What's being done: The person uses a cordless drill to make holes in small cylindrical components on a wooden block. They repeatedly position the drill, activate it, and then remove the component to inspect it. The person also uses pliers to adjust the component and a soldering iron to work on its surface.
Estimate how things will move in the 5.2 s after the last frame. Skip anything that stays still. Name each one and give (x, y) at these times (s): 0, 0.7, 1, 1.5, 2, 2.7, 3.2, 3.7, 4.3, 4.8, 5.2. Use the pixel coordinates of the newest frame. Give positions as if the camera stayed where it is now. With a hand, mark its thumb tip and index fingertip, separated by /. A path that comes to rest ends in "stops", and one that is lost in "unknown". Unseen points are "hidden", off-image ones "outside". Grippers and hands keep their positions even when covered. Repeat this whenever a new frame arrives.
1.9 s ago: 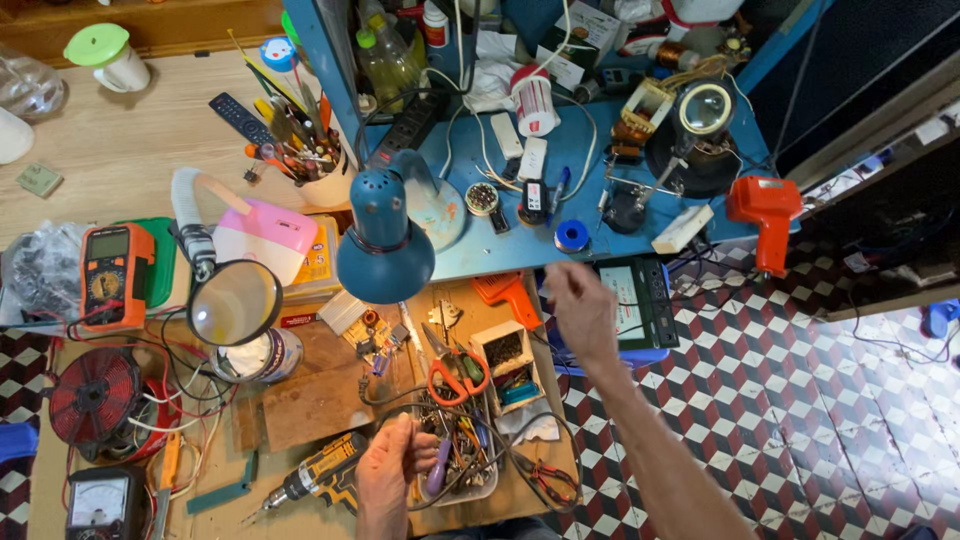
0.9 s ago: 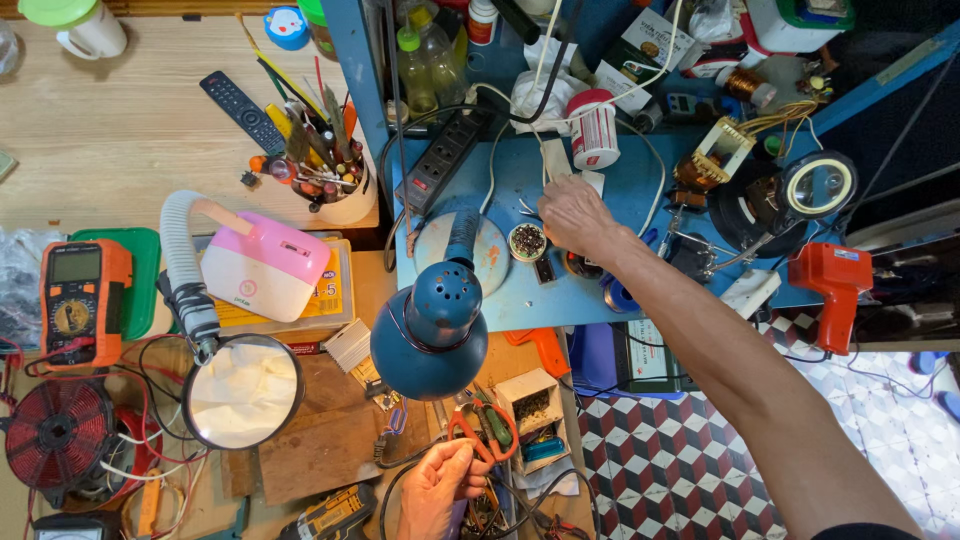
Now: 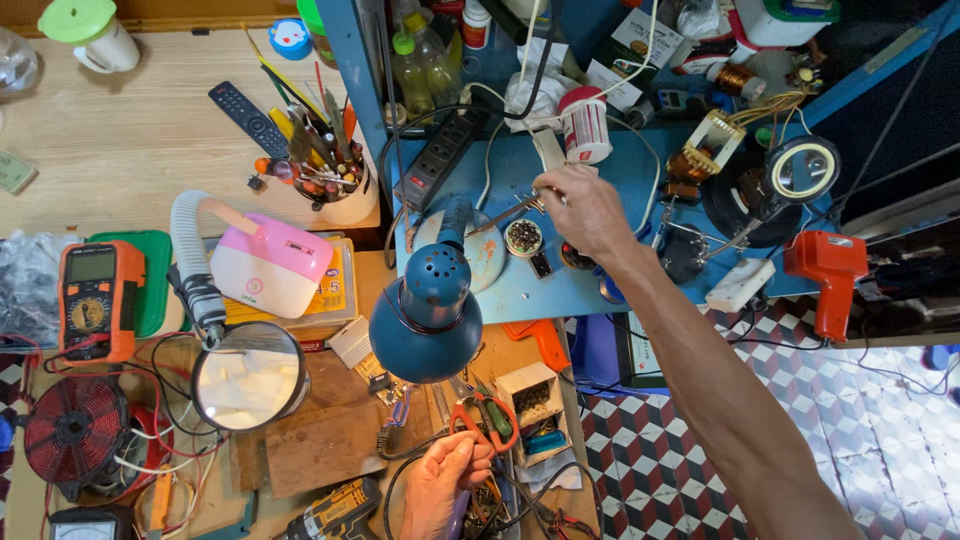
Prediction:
metal tweezers: (504, 214) (573, 157) (703, 359) (541, 510) (502, 515) (462, 521) (468, 484) (460, 491) (464, 477) (458, 509) (459, 503)
black cable with stripped end: (543, 489) (538, 494) (535, 521) outside outside outside outside outside outside outside outside
left hand: (463, 442)/(473, 436) (468, 428)/(478, 413) (474, 431)/(482, 412) (483, 488)/(483, 480) (461, 499)/(452, 490) (435, 527)/(424, 525) (442, 499)/(436, 476) (434, 501)/(429, 481) (434, 488)/(425, 471) (434, 510)/(429, 498) (433, 500)/(424, 480)
right hand: (547, 197)/(539, 187) (579, 183)/(574, 165) (706, 363)/(673, 344) (558, 530)/(539, 492) (516, 534)/(507, 503) (489, 534)/outside (481, 516)/(485, 508) (479, 512)/outside (462, 498)/(478, 485) (479, 506)/outside (458, 527)/(467, 507)

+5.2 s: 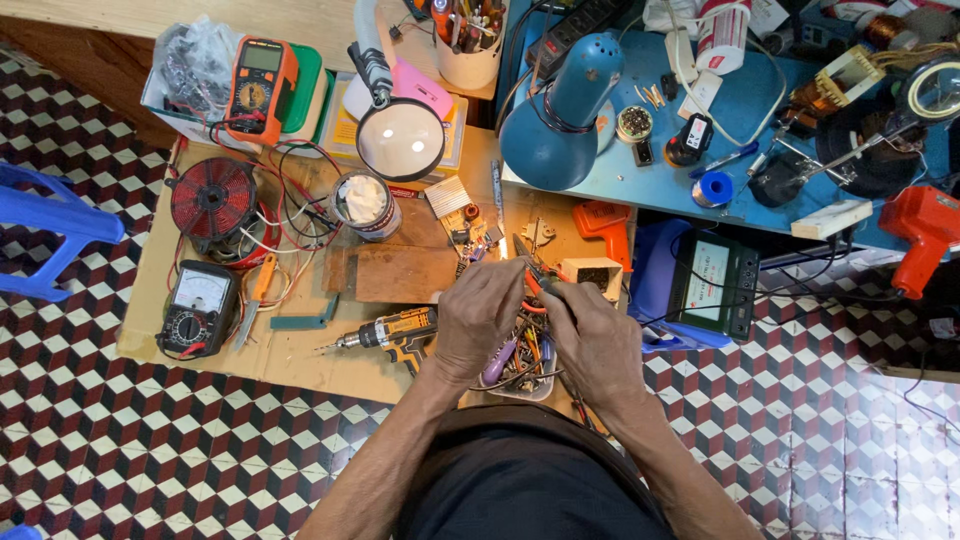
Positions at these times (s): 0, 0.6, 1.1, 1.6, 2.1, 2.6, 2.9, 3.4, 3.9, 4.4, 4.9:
metal tweezers: (547, 283) (524, 311) (644, 178) (645, 181) (601, 236) (607, 237) (597, 237) (607, 255) (597, 262) (587, 270) (584, 270)
black cable with stripped end: (533, 376) (511, 378) (586, 347) (578, 350) (575, 344) (564, 346) (559, 343) (558, 338) (559, 343) (561, 351) (563, 354)
left hand: (524, 280)/(524, 257) (515, 281)/(516, 268) (534, 271)/(530, 266) (551, 248)/(552, 243) (564, 248)/(569, 242) (565, 254)/(567, 243) (558, 260)/(562, 241) (560, 260)/(556, 246) (556, 266)/(551, 251) (545, 270)/(538, 257) (543, 270)/(537, 259)
right hand: (544, 296)/(550, 294) (547, 317)/(524, 328) (627, 185)/(639, 180) (619, 200)/(618, 199) (576, 247)/(572, 244) (582, 251)/(584, 235) (575, 253)/(572, 248) (576, 260)/(580, 246) (569, 266)/(570, 253) (561, 269)/(565, 253) (557, 271)/(562, 256)

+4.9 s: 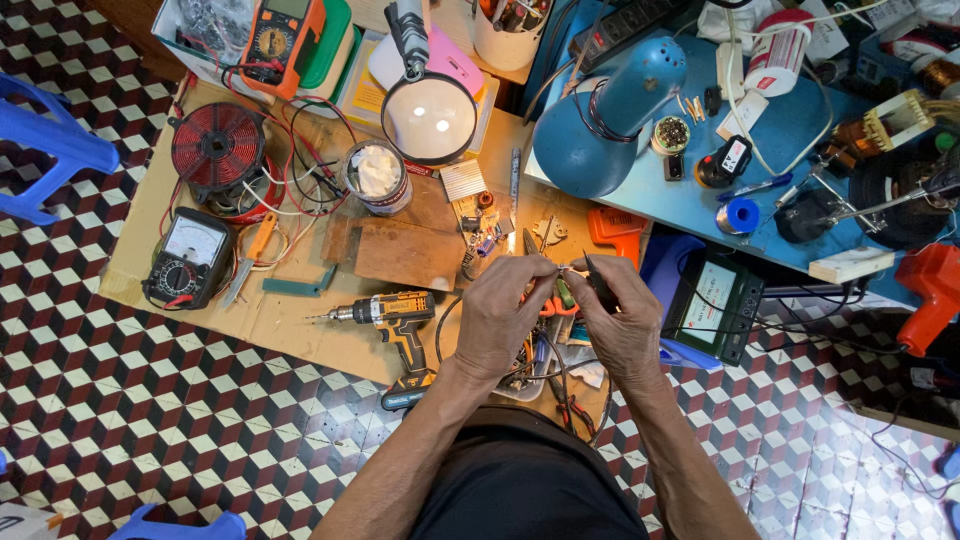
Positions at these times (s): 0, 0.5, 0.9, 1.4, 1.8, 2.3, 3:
metal tweezers: (598, 283) (580, 276) (565, 271) (571, 259) (574, 245) (586, 238) (582, 230)
left hand: (557, 279)/(553, 267) (542, 276)/(541, 261) (528, 274)/(524, 260) (536, 265)/(531, 254) (544, 254)/(538, 250) (553, 255)/(548, 249) (548, 259)/(552, 243)
right hand: (570, 280)/(577, 265) (555, 276)/(563, 260) (541, 271)/(549, 255) (546, 264)/(548, 251) (558, 253)/(552, 248) (566, 250)/(561, 246) (566, 242)/(563, 256)

